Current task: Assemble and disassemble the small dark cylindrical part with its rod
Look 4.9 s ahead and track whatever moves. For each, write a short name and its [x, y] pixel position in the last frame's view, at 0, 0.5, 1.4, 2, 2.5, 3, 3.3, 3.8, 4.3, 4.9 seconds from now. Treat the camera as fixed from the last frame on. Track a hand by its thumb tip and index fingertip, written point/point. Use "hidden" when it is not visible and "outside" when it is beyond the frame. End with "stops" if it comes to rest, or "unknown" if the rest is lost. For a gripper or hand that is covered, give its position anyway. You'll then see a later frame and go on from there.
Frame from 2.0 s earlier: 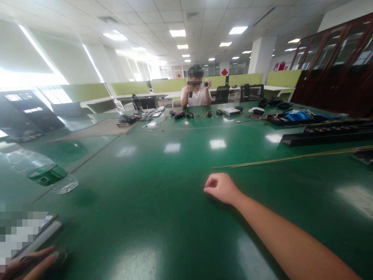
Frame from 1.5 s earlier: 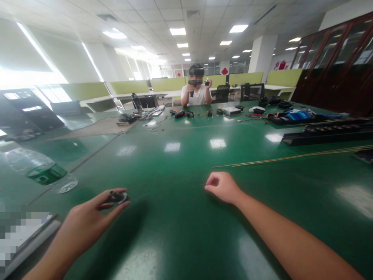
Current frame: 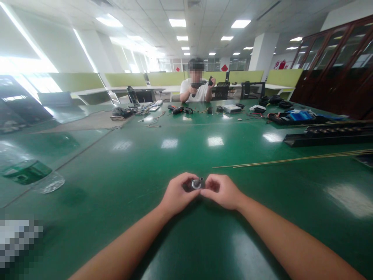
small dark cylindrical part with rod: [196, 184] [198, 187] [198, 187] [197, 187] [196, 186] [195, 186] [195, 185] [194, 183] [192, 183] [187, 177]
right hand: [201, 193]/[208, 192] [207, 192]/[204, 183] [207, 191]/[203, 189] [206, 192]/[204, 189] [206, 190]/[205, 188] [206, 189]/[205, 187] [207, 188]/[206, 187] [208, 187]/[207, 186] [209, 187]/[208, 186] [212, 181]/[213, 182]

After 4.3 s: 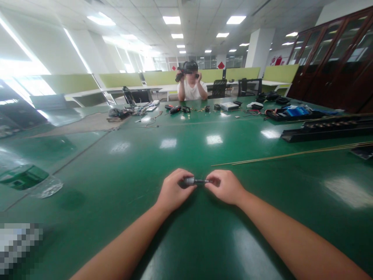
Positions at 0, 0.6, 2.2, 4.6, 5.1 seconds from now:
small dark cylindrical part with rod: [191, 181] [186, 176] hidden [114, 199] [193, 178]
left hand: [193, 185]/[193, 179] [191, 180]/[187, 174] [155, 202]/[158, 190] [138, 197]/[131, 186] [198, 183]/[200, 173]
right hand: [208, 185]/[207, 184] [211, 179]/[212, 180] [200, 184]/[199, 184] [207, 176]/[200, 180] [211, 180]/[207, 165]

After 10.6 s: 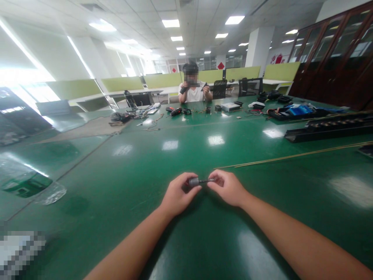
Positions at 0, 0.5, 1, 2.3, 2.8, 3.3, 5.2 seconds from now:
small dark cylindrical part with rod: [195, 182] [193, 181] [192, 181] [139, 191] [102, 225] outside hidden
left hand: [199, 187]/[198, 179] [198, 186]/[196, 178] [197, 185]/[196, 178] [154, 191]/[148, 184] unknown
right hand: [209, 184]/[209, 182] [209, 183]/[210, 182] [209, 183]/[210, 182] [212, 172]/[213, 187] [210, 175]/[212, 189] [206, 186]/[208, 187] [209, 201]/[203, 195]

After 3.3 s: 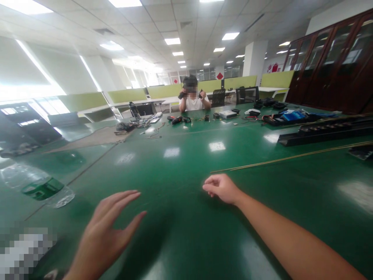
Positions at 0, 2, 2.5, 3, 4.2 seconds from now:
small dark cylindrical part with rod: [51, 275] hidden hidden [132, 197] [193, 184]
right hand: [202, 188]/[204, 189] [204, 201]/[200, 197] [203, 201]/[200, 197] [203, 202]/[200, 197] [205, 197]/[196, 182]

